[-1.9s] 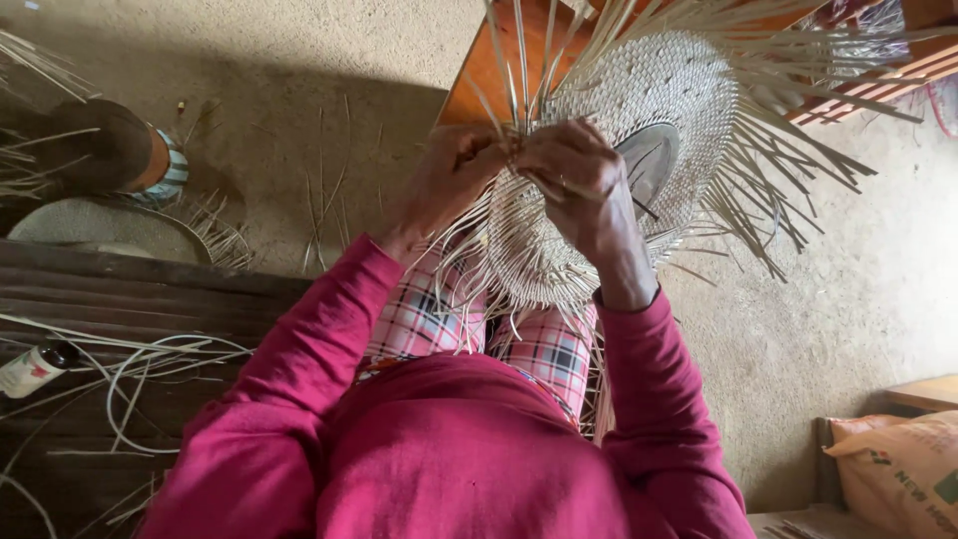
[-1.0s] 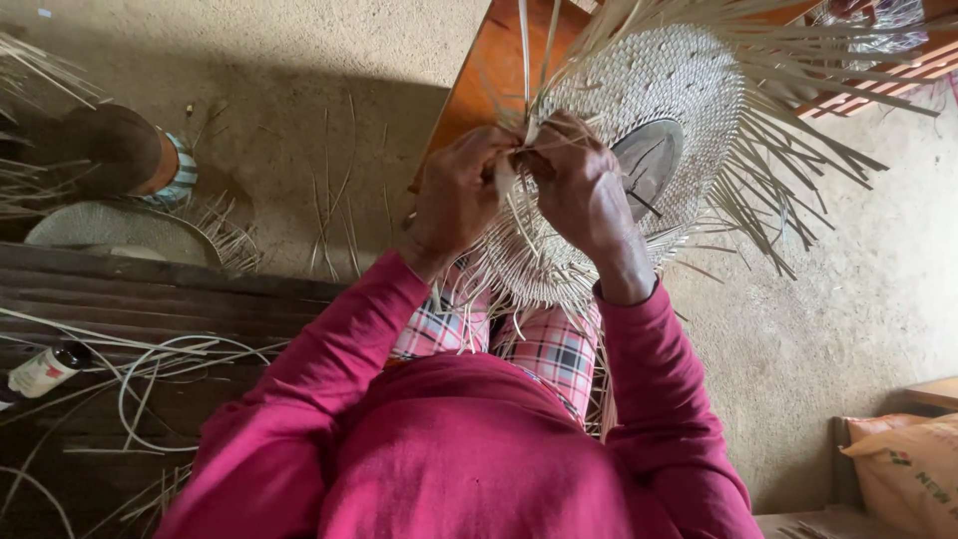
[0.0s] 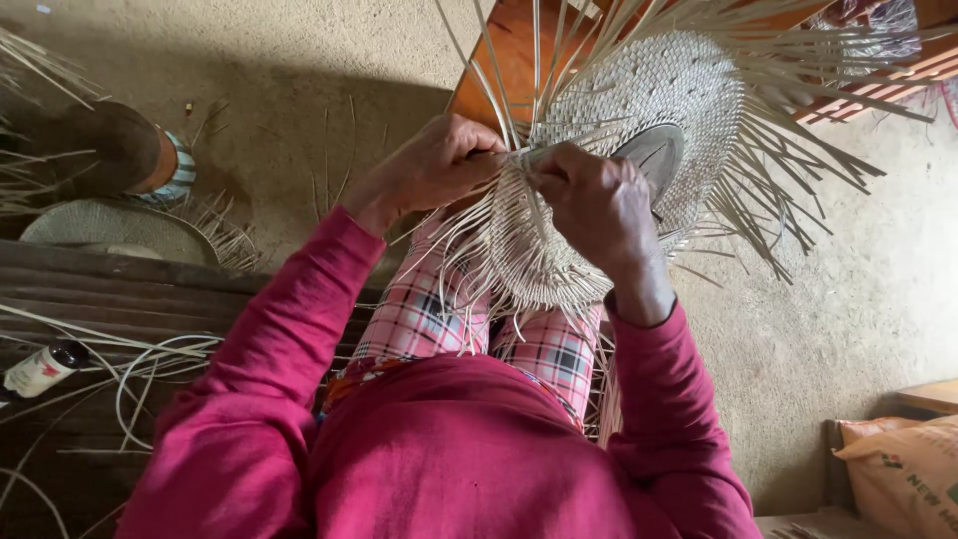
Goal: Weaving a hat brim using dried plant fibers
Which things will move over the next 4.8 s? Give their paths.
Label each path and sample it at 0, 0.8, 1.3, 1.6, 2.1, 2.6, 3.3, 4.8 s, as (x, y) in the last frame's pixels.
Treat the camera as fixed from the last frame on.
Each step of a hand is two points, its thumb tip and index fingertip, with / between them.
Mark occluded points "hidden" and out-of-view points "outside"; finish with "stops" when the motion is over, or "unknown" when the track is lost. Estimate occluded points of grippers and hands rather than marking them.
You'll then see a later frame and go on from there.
left hand: (495, 169)/(479, 181) (509, 164)/(502, 168) (501, 164)/(502, 168) (509, 159)/(506, 165) (515, 153)/(495, 165) (542, 149)/(527, 146) (514, 152)/(491, 171) (511, 146)/(502, 158)
right hand: (542, 179)/(546, 180) (535, 158)/(524, 153) (530, 150)/(521, 154) (532, 137)/(528, 141) (527, 129)/(534, 109) (533, 150)/(522, 132) (484, 179)/(479, 165) (526, 118)/(533, 139)

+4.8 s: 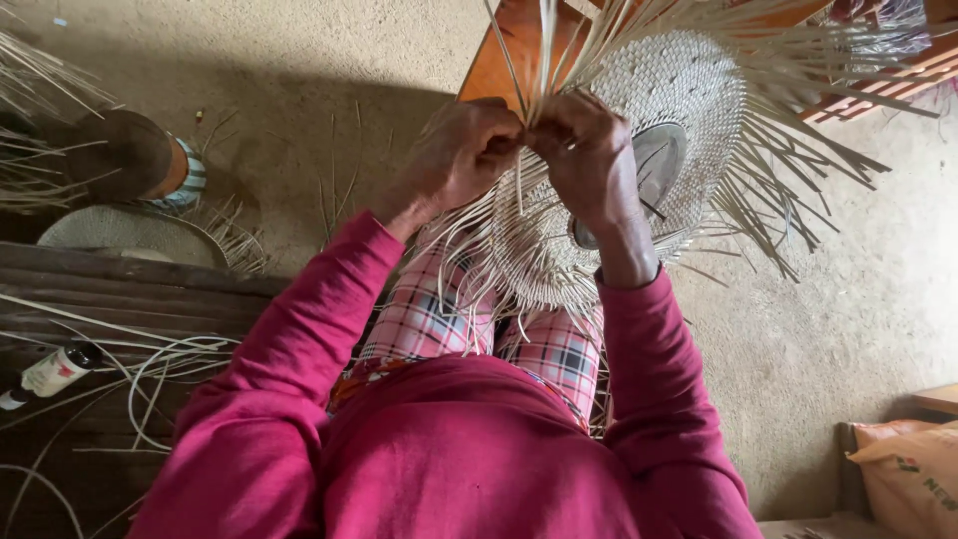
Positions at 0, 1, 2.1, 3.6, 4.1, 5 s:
left hand: (515, 146)/(506, 158) (522, 143)/(522, 154) (521, 165)/(509, 174) (486, 237)/(479, 248) (488, 233)/(485, 248) (486, 218)/(493, 225)
right hand: (530, 118)/(537, 138) (533, 130)/(536, 134) (640, 194)/(629, 220) (445, 279)/(446, 284) (501, 251)/(500, 248) (487, 232)/(485, 235)

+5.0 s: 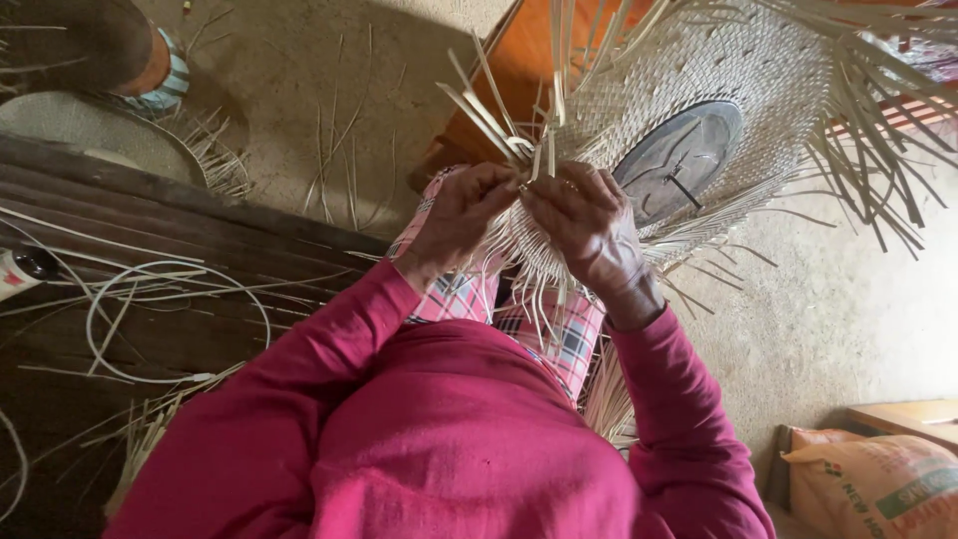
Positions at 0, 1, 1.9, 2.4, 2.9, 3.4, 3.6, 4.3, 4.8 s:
left hand: (522, 181)/(528, 190) (526, 189)/(526, 194) (523, 188)/(503, 209) (516, 181)/(503, 201) (515, 182)/(509, 189) (526, 180)/(514, 190) (523, 171)/(508, 187) (551, 169)/(528, 190) (525, 179)/(522, 168)
right hand: (527, 197)/(523, 200) (544, 175)/(557, 188) (485, 229)/(482, 231) (542, 189)/(557, 200) (535, 174)/(527, 169) (535, 174)/(534, 176) (536, 169)/(538, 175) (539, 177)/(542, 185) (558, 169)/(523, 155)

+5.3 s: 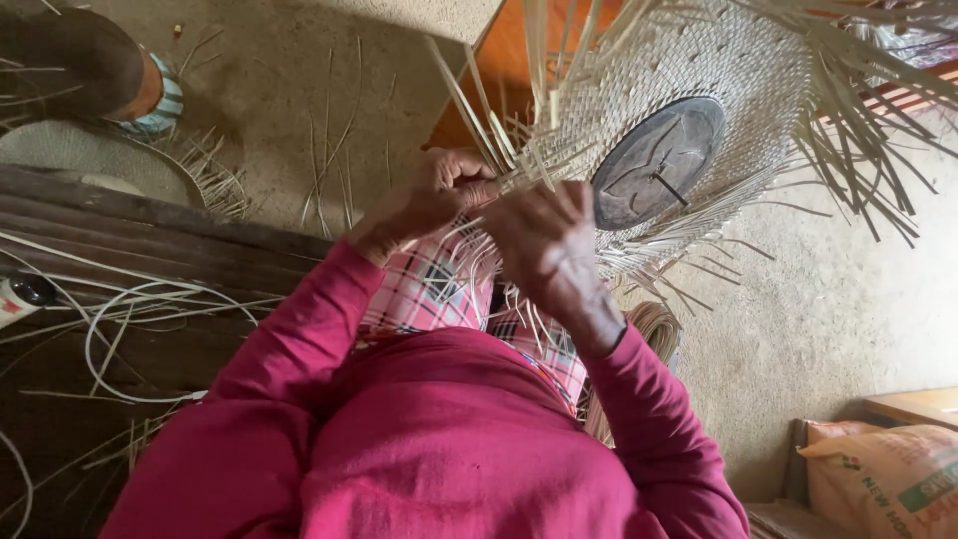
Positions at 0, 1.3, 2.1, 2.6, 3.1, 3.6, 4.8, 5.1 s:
left hand: (502, 193)/(494, 200) (495, 176)/(500, 181) (504, 173)/(491, 186) (511, 168)/(508, 164) (512, 168)/(490, 196) (496, 191)/(500, 196) (495, 173)/(480, 196) (503, 170)/(508, 176)
right hand: (484, 220)/(486, 226) (517, 173)/(507, 165) (502, 160)/(513, 163) (518, 160)/(505, 155) (454, 238)/(455, 248) (512, 195)/(522, 207) (511, 176)/(508, 161) (495, 167)/(497, 170)

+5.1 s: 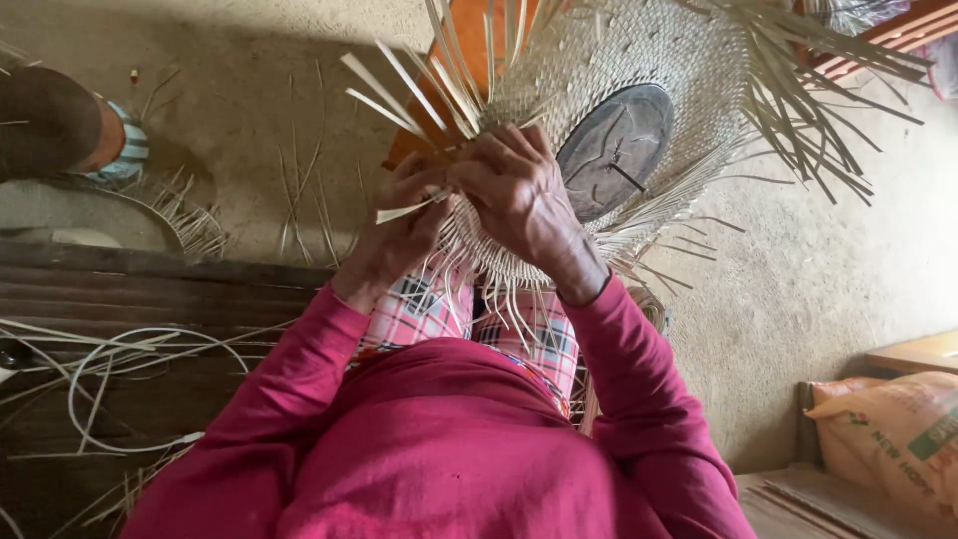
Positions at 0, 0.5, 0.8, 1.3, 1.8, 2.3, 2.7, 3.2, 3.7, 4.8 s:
left hand: (456, 180)/(463, 185) (451, 190)/(456, 191) (447, 187)/(449, 191) (470, 169)/(471, 184) (465, 175)/(469, 178) (456, 186)/(473, 177) (472, 181)/(444, 205) (458, 188)/(449, 203) (447, 179)/(439, 202) (464, 165)/(462, 184)
right hand: (447, 178)/(451, 180) (456, 163)/(464, 162) (468, 191)/(466, 183) (484, 197)/(473, 189) (470, 176)/(482, 181) (478, 167)/(468, 168) (423, 240)/(426, 244) (457, 209)/(484, 218) (487, 156)/(495, 160) (474, 179)/(472, 186)

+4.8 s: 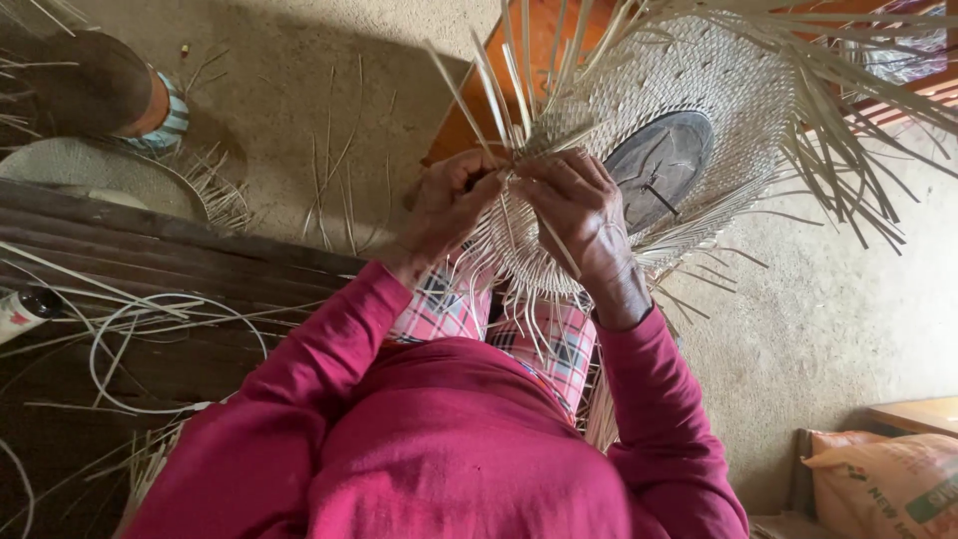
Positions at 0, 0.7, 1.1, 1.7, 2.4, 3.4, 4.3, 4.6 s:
left hand: (511, 171)/(507, 189) (526, 167)/(516, 159) (522, 170)/(502, 187) (486, 187)/(493, 198) (502, 174)/(500, 187) (519, 174)/(515, 174) (525, 177)/(503, 202) (505, 181)/(488, 202)
right hand: (521, 185)/(517, 192) (525, 173)/(516, 164) (500, 189)/(497, 203) (524, 199)/(525, 220) (505, 175)/(503, 178) (525, 149)/(525, 162) (462, 229)/(452, 231) (489, 209)/(521, 204)

